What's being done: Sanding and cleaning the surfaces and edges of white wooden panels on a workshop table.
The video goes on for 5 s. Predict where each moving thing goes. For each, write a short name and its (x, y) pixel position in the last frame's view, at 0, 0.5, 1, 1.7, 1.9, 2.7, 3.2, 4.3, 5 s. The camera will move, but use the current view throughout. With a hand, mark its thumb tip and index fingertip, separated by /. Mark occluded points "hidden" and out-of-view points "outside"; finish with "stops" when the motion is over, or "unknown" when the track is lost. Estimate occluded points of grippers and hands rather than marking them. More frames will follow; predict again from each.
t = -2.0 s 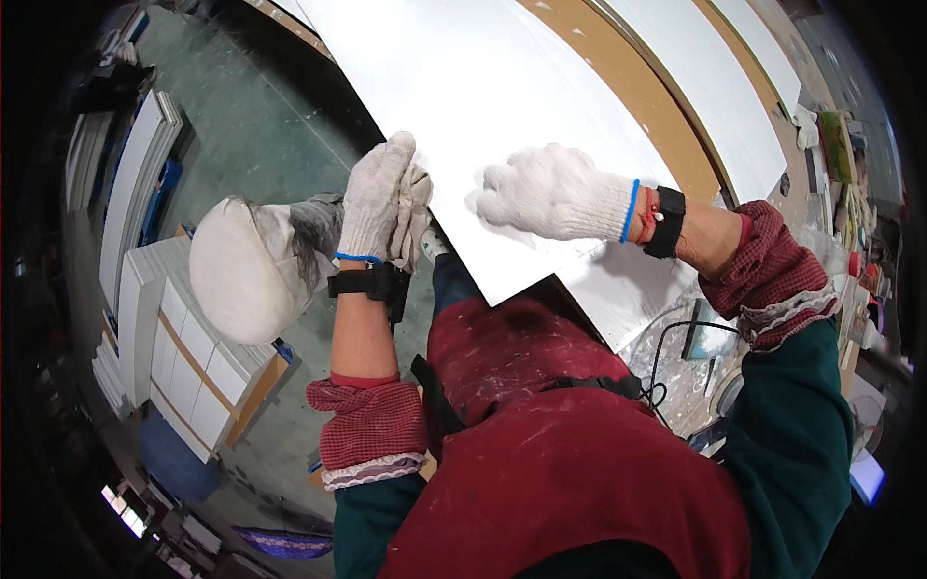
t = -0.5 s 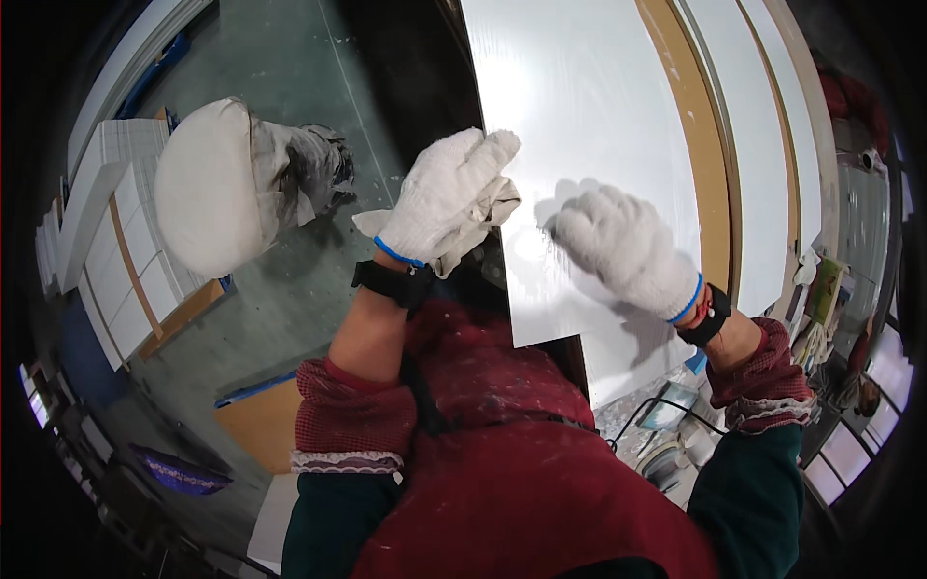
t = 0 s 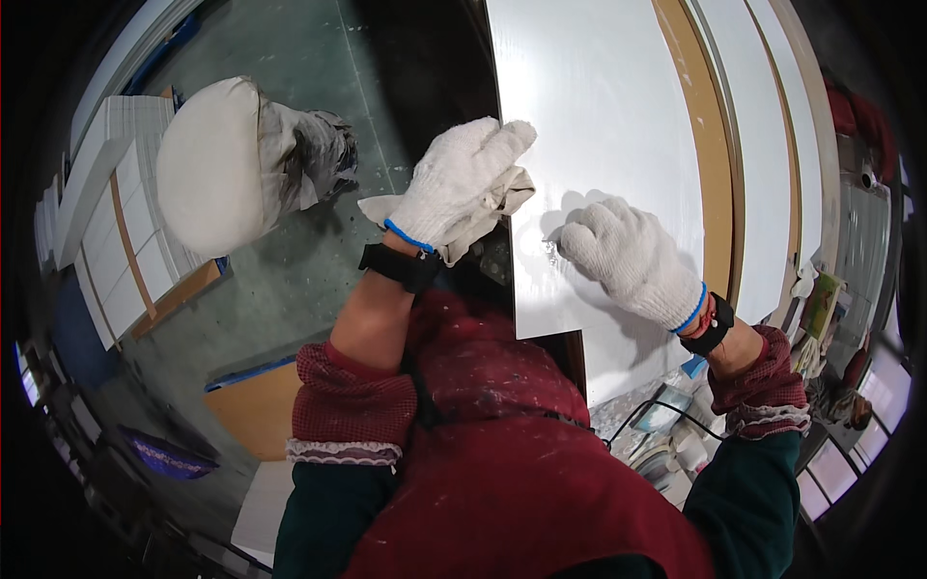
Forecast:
small piece of sandpaper: (558, 248) (562, 203) (557, 227) (556, 232) (555, 234) (561, 250) hidden hidden (552, 204)
right hand: (570, 248)/(560, 234) (579, 215)/(569, 195) (568, 228)/(563, 214) (571, 254)/(558, 238) (572, 242)/(564, 228) (578, 260)/(571, 244) (566, 275)/(561, 258) (568, 243)/(558, 224) (565, 205)/(562, 188)

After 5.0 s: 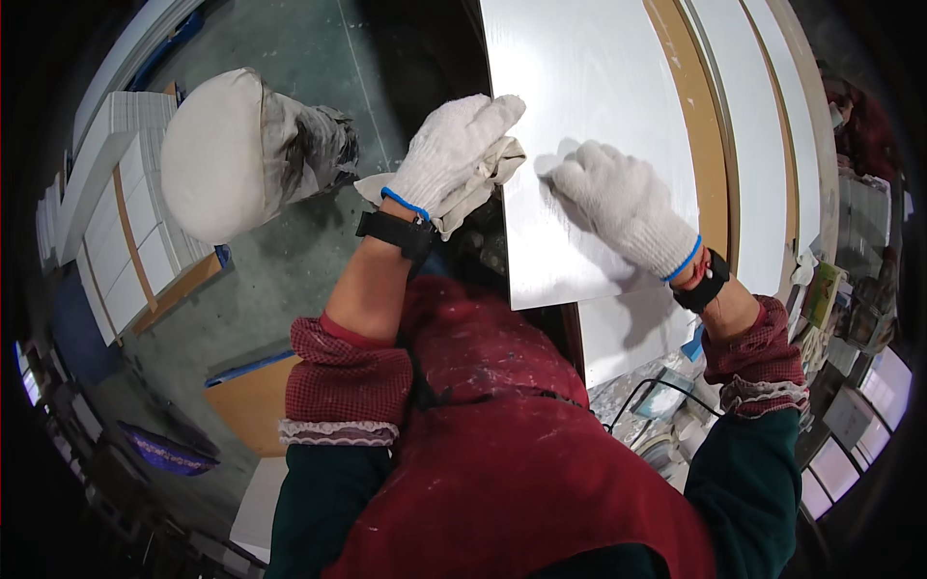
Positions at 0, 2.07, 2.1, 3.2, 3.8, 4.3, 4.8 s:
small piece of sandpaper: (549, 181) (555, 182) (553, 180) (552, 181) (553, 161) (555, 193) (556, 207)
right hand: (562, 182)/(558, 165) (570, 196)/(563, 185) (571, 189)/(565, 178) (563, 184)/(566, 180) (559, 175)/(565, 165) (566, 197)/(562, 187) (571, 213)/(568, 205)

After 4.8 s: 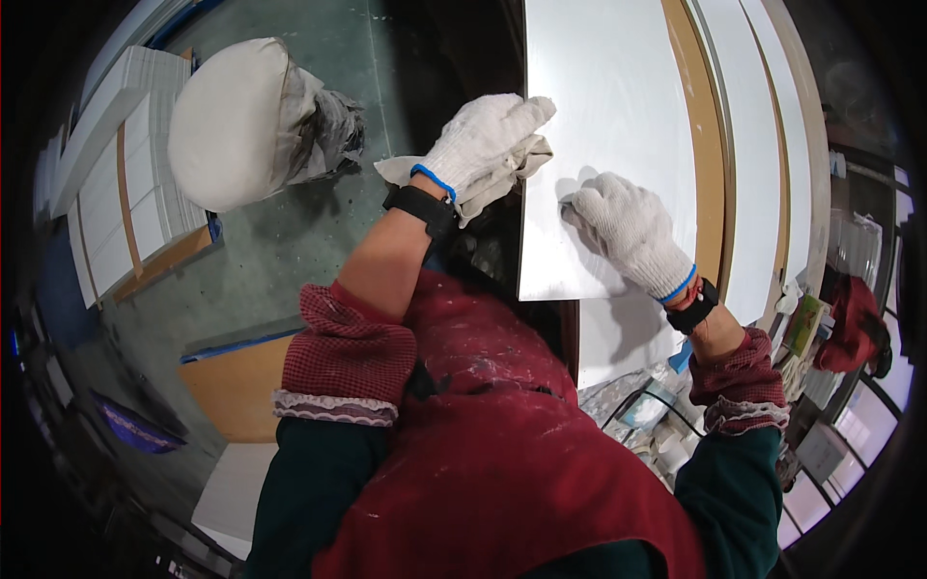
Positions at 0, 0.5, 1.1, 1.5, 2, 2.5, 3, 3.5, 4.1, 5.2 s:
small piece of sandpaper: (566, 210) (568, 219) (571, 179) (562, 183) (556, 196) (559, 168) (553, 180) (556, 202) (559, 228) hidden
right hand: (579, 217)/(578, 209) (575, 221)/(577, 212) (577, 190)/(579, 177) (578, 189)/(575, 178) (569, 199)/(569, 193) (567, 181)/(572, 175) (564, 186)/(571, 178) (566, 235)/(564, 225) (570, 232)/(569, 222) (578, 262)/(568, 252)

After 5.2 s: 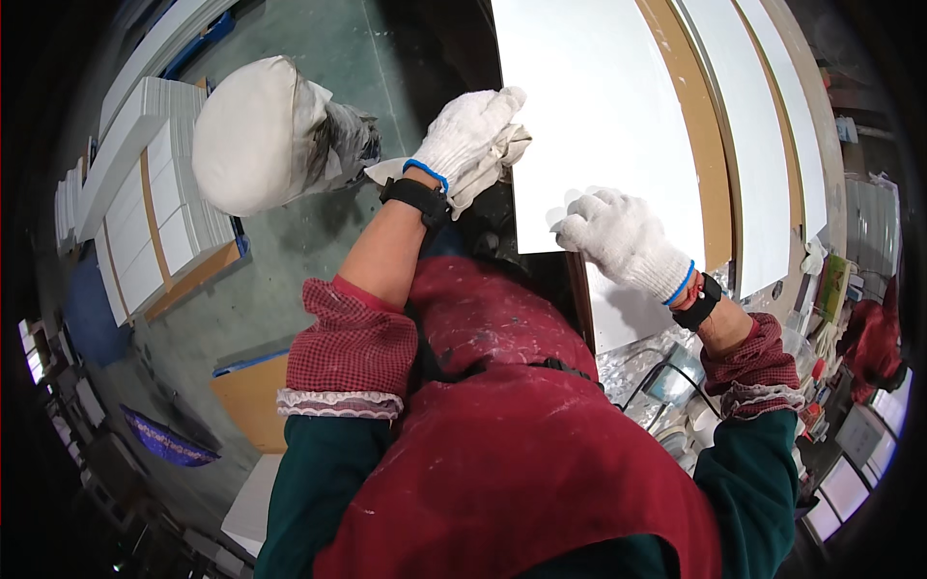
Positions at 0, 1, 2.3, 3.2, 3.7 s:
off-white cloth rag: (487, 165) (485, 169) (477, 172) (470, 175) (484, 181)
left hand: (519, 96)/(500, 129) (519, 100)/(503, 134) (523, 116)/(507, 139) (509, 131)/(513, 121) (526, 114)/(512, 143)
right hand: (577, 238)/(565, 229) (573, 203)/(564, 195) (555, 168)/(538, 162) (581, 184)/(555, 178) (595, 264)/(572, 249)

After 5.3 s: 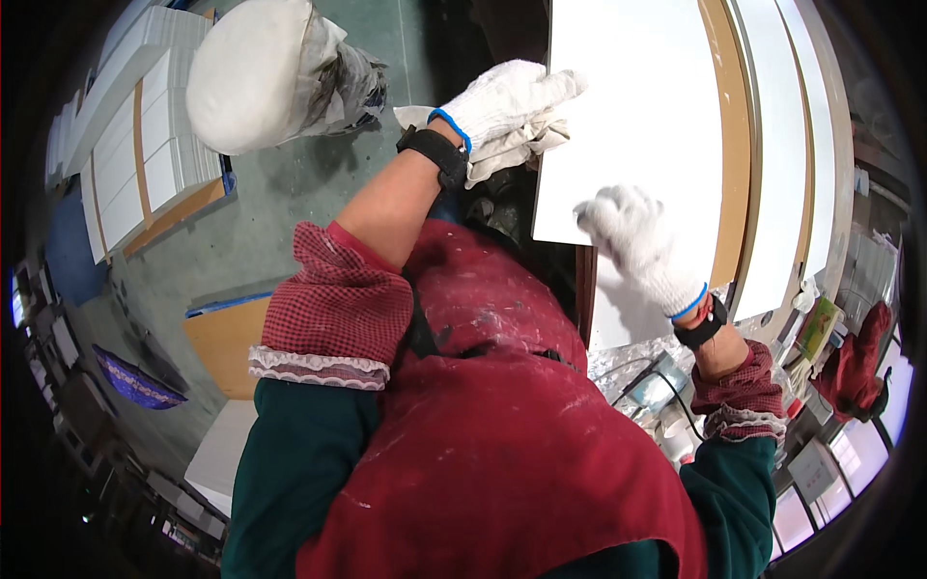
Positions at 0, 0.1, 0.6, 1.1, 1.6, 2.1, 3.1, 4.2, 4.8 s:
small piece of sandpaper: hidden hidden hidden hidden hidden hidden (591, 190) (598, 147) (599, 134)
right hand: (599, 234)/(582, 216) (599, 224)/(586, 204) (601, 229)/(581, 210) (599, 223)/(584, 209) (604, 238)/(584, 219) (599, 250)/(581, 239) (602, 221)/(586, 203) (611, 158)/(600, 144) (595, 233)/(579, 216)

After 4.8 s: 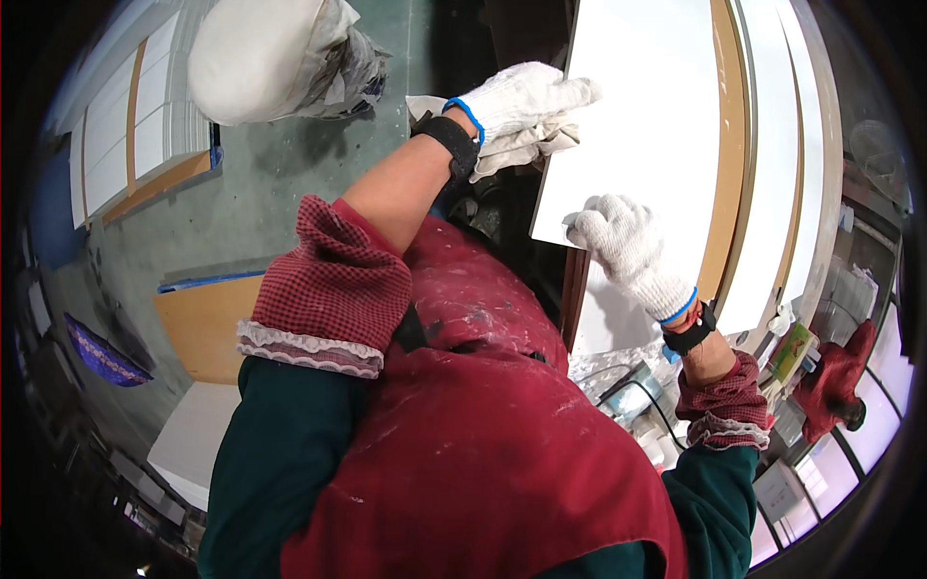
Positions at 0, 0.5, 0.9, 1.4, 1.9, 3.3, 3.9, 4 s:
white wooden panel: (647, 87) (642, 84) (640, 78) (638, 80) (640, 82) (650, 59) (625, 104) (624, 109)
off-white cloth rag: (521, 145) (517, 139) (508, 139) (500, 137) (424, 154) (544, 130) (520, 288) (518, 320)
small piece of sandpaper: (601, 141) (604, 130) (606, 121) (611, 196) (685, 274) hidden hidden hidden
left hand: (593, 96)/(561, 118) (593, 84)/(551, 127) (576, 74)/(535, 109) (567, 66)/(538, 105) (431, 82)/(441, 111) outside/(565, 22) outside/(577, 16) outside/(574, 15)
right hand: (587, 237)/(573, 219) (582, 251)/(570, 237) (610, 128)/(620, 128) (623, 210)/(617, 199) (678, 285)/(692, 270) (572, 29)/(593, 20) (553, 232)/(574, 225) (547, 293)/(569, 284)

